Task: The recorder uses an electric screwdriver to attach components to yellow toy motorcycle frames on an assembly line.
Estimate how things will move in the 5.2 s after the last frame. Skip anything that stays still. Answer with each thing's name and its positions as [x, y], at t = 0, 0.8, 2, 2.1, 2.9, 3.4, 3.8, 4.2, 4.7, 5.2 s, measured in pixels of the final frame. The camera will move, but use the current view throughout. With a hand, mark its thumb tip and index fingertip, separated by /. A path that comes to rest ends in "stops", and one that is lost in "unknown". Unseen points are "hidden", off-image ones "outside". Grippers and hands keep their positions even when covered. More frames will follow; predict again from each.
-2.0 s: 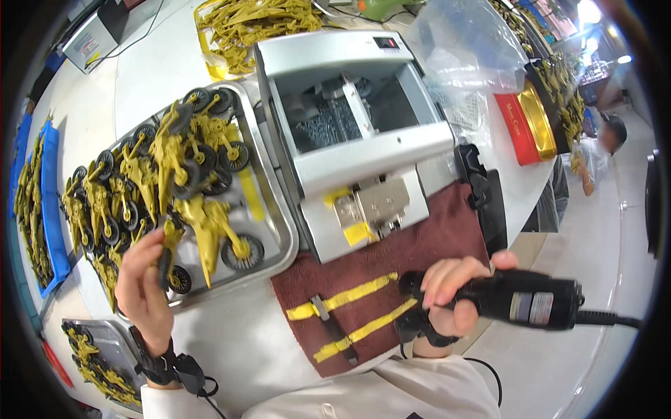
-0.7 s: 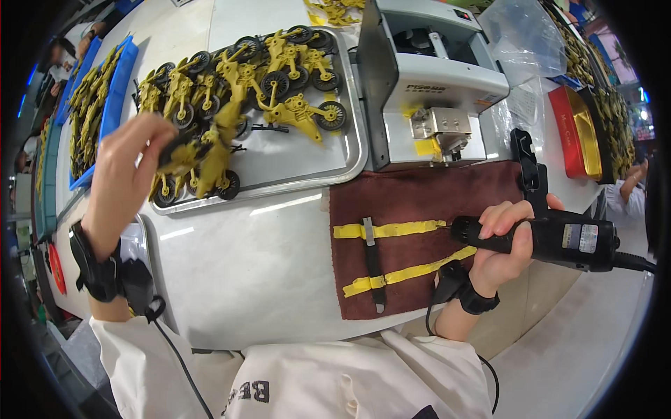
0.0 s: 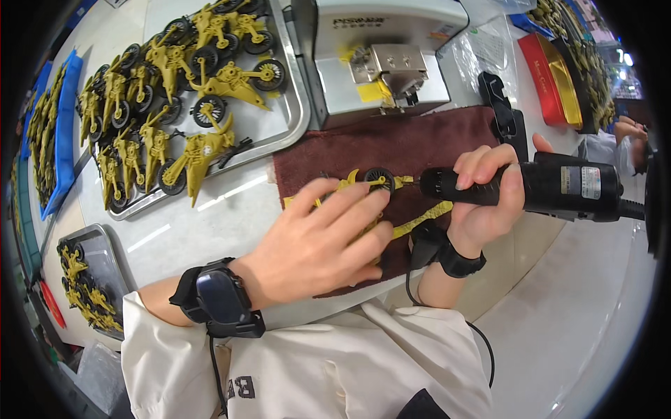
black electric screwdriver: [529, 186] [558, 164] [482, 250] [476, 249] [536, 194] [503, 166] [556, 109] [513, 272] [496, 253] [551, 157]
yellow toy motorcycle: [351, 199] [365, 213] [356, 214] [355, 214] [359, 215] stops
left hand: [361, 258]/[387, 223] [367, 260]/[373, 176] [358, 263]/[356, 174] [359, 263]/[356, 174] [363, 265]/[354, 176] [362, 265]/[362, 181] [361, 265]/[367, 184] stops
right hand: [521, 170]/[537, 127] [624, 291]/[635, 120] [490, 356]/[498, 140] [472, 351]/[481, 147] [599, 311]/[564, 84] [503, 225]/[459, 93] unknown

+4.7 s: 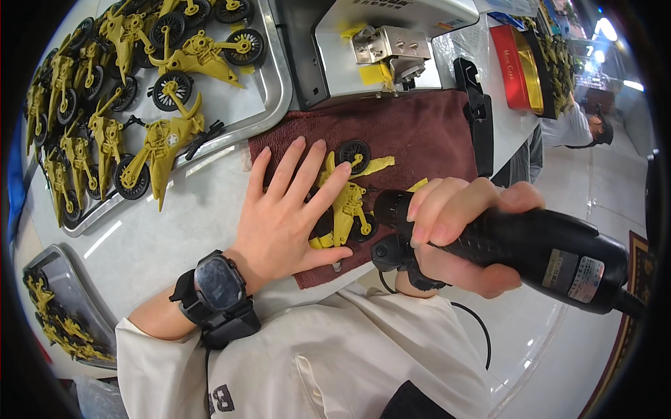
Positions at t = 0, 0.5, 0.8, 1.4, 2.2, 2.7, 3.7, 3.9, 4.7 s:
black electric screwdriver: [508, 243] [556, 165] [547, 211] [499, 279] [553, 161] [471, 327] [495, 198] [500, 219] [566, 78]
yellow toy motorcycle: [344, 201] [345, 203] [347, 203] [341, 199] [331, 197] [341, 202] [67, 332] [62, 314] [62, 314]
yellow toy motorcycle: [165, 144] [165, 144] [165, 144] [165, 144] [165, 144] [165, 144] [165, 144] [165, 144] [313, 181]
left hand: [347, 249]/[345, 168] [342, 251]/[348, 170] [347, 255]/[355, 173] [337, 261]/[359, 207] [337, 254]/[360, 210] [334, 254]/[369, 206] [78, 326]/[56, 318] unknown
right hand: [475, 309]/[518, 187] [625, 280]/[639, 126] [593, 302]/[610, 141] [493, 332]/[509, 238] [620, 223]/[567, 65] [450, 381]/[483, 296] [530, 208]/[518, 165] [533, 229]/[521, 179] [621, 79]/[557, 10]

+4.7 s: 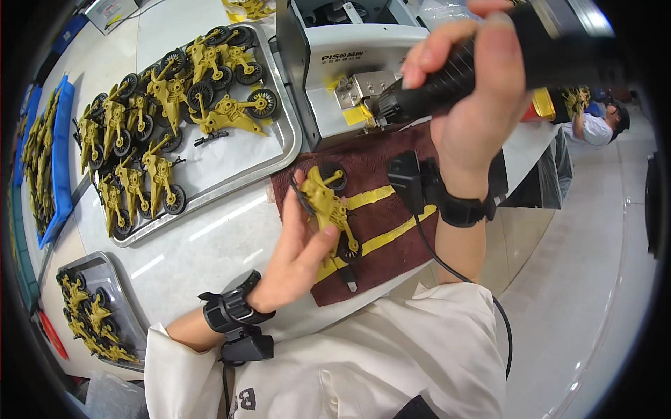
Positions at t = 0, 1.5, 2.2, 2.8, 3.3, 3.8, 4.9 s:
black electric screwdriver: [493, 63] [473, 216] [481, 89] [457, 215] [508, 173] [481, 165] [459, 112]
yellow toy motorcycle: [325, 207] [351, 212] stops
left hand: [328, 229]/[306, 171] [350, 251]/[343, 179] [352, 252]/[346, 181] [349, 251]/[336, 181] [350, 255]/[340, 182] stops
right hand: [531, 27]/[475, 2] [507, 290]/[471, 151] [579, 89]/[490, 4] [486, 294]/[454, 123] [595, 261]/[561, 92] [551, 221]/[490, 82] [434, 131]/[407, 68]

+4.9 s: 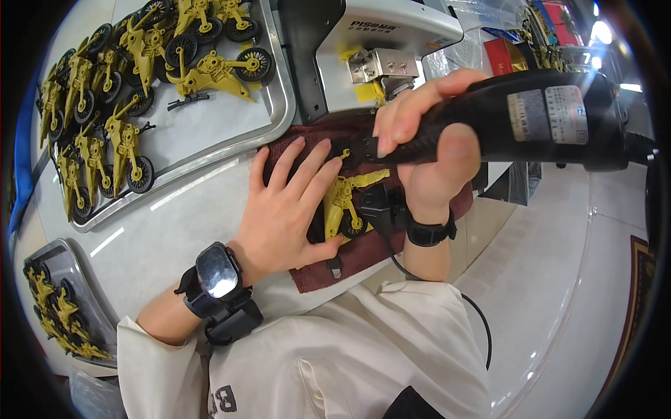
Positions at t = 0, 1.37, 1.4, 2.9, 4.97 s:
black electric screwdriver: [503, 124] [484, 272] [478, 273] [454, 310] [526, 244]
yellow toy motorcycle: [337, 196] [339, 196] [337, 194] [346, 191] [74, 315]
yellow toy motorcycle: [124, 142] [124, 142] [124, 142] [124, 142] [341, 196]
left hand: [333, 237]/[337, 161] [335, 236]/[350, 180] [335, 236]/[350, 180] [336, 243]/[354, 179] [336, 235]/[347, 154]
right hand: [484, 139]/[448, 60] [455, 315]/[480, 231] [455, 320]/[473, 233] [405, 357]/[451, 273] [548, 295]/[561, 189]

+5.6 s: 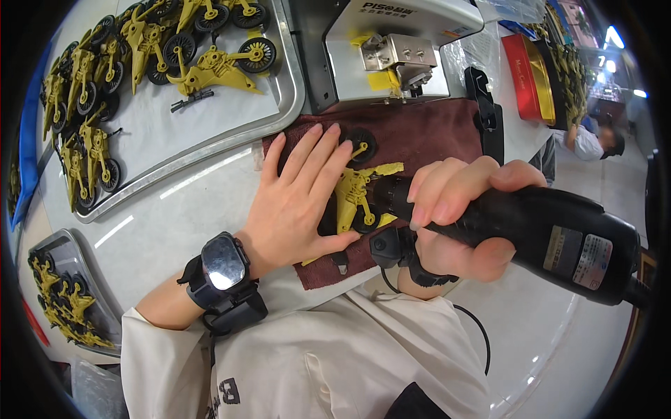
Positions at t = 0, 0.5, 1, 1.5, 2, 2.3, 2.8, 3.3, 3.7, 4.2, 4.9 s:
black electric screwdriver: [514, 225] [542, 181] [583, 181] [545, 270] [507, 236] [498, 227] [575, 187] [540, 239] [536, 214] [523, 165] [551, 211]
left hand: [350, 232]/[347, 146] [352, 226]/[347, 138] [353, 236]/[356, 152] [349, 246]/[350, 160] [346, 242]/[345, 161] [349, 243]/[347, 161] [352, 246]/[354, 161] [348, 241]/[351, 158] [347, 241]/[348, 158] [351, 245]/[354, 159] [346, 239]/[355, 162]
right hand: [467, 271]/[511, 164] [556, 215]/[515, 71] unknown

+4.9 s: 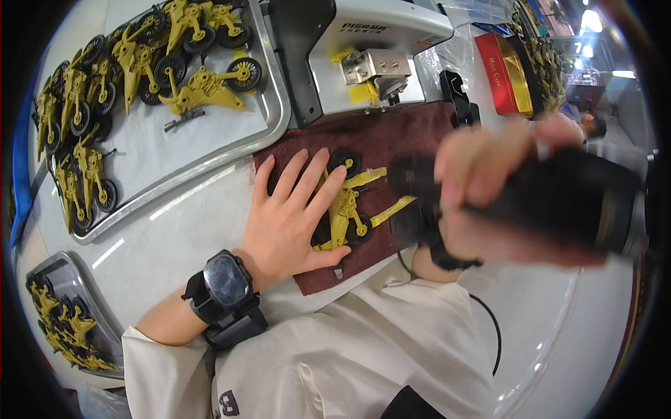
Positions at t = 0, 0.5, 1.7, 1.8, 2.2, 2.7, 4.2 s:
black electric screwdriver: [524, 194] [489, 285] [476, 299] [465, 311] [452, 317] [497, 182] [541, 184]
yellow toy motorcycle: [342, 206] [342, 205] [343, 206] [341, 204] [341, 205] [339, 197] [71, 327]
left hand: [338, 244]/[341, 170] [338, 248]/[342, 170] [337, 248]/[342, 171] [333, 245]/[340, 169] [330, 249]/[343, 170] [329, 238]/[338, 167] [114, 178]/[89, 128]
right hand: [598, 269]/[555, 102] [518, 345]/[509, 241] [514, 369]/[512, 268] [491, 368]/[493, 284] [460, 377]/[431, 285] [550, 219]/[517, 134] [573, 247]/[543, 109]

